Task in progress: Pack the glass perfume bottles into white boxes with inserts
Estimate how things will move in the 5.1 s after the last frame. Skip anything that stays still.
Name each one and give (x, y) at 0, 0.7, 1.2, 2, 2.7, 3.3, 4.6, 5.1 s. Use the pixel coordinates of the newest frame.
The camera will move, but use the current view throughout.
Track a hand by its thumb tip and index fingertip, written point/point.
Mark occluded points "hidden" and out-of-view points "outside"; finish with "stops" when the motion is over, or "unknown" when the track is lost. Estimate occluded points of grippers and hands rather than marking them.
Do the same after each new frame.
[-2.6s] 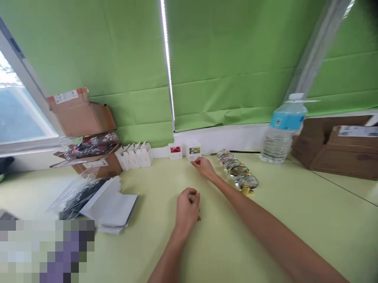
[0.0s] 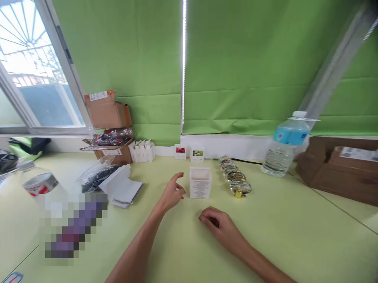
white folding cardboard insert: (122, 186) (122, 186) (122, 186) (122, 178) (123, 182) (167, 192) (201, 205) (196, 206)
left hand: (182, 190)/(185, 174) (121, 179)/(117, 168) (122, 181)/(121, 173) (115, 185)/(110, 175) (114, 182)/(115, 182) (153, 181)/(151, 179) (196, 238)/(209, 233) (188, 207)/(175, 186)
right hand: (202, 217)/(201, 224) (200, 220)/(200, 225) (201, 218)/(200, 226) (201, 218)/(200, 226) (201, 218)/(200, 226) (199, 222)/(193, 217) (216, 203)/(208, 213) (210, 209)/(204, 207)

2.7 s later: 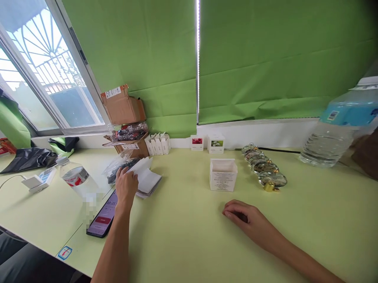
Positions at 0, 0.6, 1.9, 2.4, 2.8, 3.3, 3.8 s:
white folding cardboard insert: (144, 175) (189, 184) (230, 199) (225, 200) (228, 200) (226, 202) (229, 212)
left hand: (135, 174)/(136, 174) (173, 174)/(171, 172) (223, 233)/(239, 229) (213, 201)/(196, 178) (218, 206)/(216, 191) (220, 210)/(222, 200) (224, 218)/(227, 210)
right hand: (227, 213)/(225, 220) (225, 217)/(217, 210) (247, 198)/(237, 208) (240, 204)/(231, 201) (242, 205)/(230, 197) (240, 213)/(229, 197) (237, 224)/(234, 219)

